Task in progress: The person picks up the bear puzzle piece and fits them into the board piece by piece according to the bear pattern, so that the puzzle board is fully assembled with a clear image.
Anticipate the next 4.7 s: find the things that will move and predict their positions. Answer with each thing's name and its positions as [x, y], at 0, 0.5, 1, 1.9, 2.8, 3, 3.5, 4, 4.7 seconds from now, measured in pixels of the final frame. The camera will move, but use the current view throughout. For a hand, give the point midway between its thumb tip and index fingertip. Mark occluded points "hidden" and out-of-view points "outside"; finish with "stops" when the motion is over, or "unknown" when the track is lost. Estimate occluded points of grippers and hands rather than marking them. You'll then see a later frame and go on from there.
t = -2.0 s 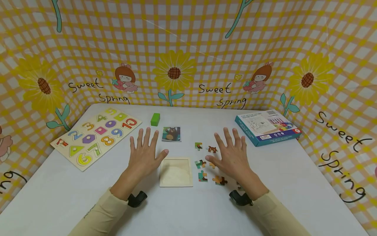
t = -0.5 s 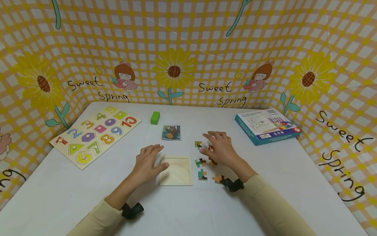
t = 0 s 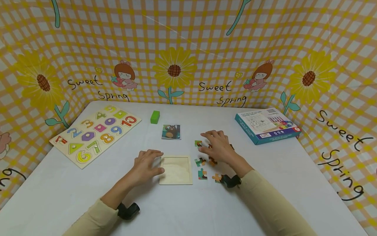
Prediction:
lime green corner puzzle piece: [199, 144] [199, 144] [199, 144] [198, 143] [198, 143] [198, 143] [197, 142] [188, 150] [176, 158]
right hand: [209, 141] [209, 141] [209, 141] [211, 143] [211, 143] [211, 142] [209, 142] [201, 150] [190, 157]

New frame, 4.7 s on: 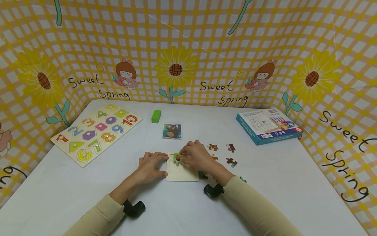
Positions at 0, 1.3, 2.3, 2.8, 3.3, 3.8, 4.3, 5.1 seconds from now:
right hand: [191, 157] [187, 157] [190, 155] [208, 148] [221, 147] [225, 147] [225, 147] [222, 146]

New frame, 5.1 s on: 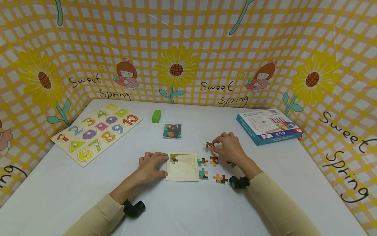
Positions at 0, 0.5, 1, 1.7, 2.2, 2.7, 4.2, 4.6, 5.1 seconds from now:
brown bear face puzzle piece: [210, 146] [197, 153] [186, 157] [182, 157] stops
right hand: [222, 146] [209, 152] [198, 156] [195, 157] [194, 157] [195, 158] [205, 151] [223, 146] [239, 145]

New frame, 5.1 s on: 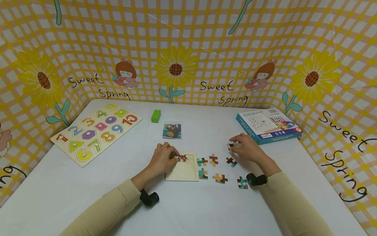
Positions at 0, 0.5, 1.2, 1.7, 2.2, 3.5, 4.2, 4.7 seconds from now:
purple and brown corner puzzle piece: [231, 147] [231, 147] [230, 148] [229, 147] [222, 150] [193, 158] [190, 158] [190, 158]
right hand: [239, 145] [243, 146] [242, 147] [242, 147] [234, 149] [205, 157] [202, 157] [201, 158]

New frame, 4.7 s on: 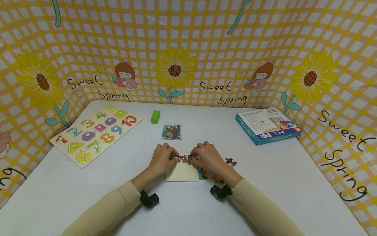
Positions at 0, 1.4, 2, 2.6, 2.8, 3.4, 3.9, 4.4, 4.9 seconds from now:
left hand: [188, 157] [197, 157] [185, 159] [179, 166] stops
right hand: [201, 158] [202, 157] [201, 157] [202, 157] [202, 157] [209, 156] [212, 160] [212, 161] [209, 159]

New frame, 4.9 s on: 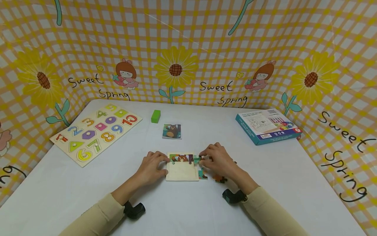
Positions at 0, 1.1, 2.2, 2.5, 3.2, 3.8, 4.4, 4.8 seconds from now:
teal and tan edge puzzle piece: [199, 160] [174, 165] stops
right hand: [209, 159] [187, 165] [186, 165] [186, 165] [186, 165] [187, 164] [187, 164] [200, 159]

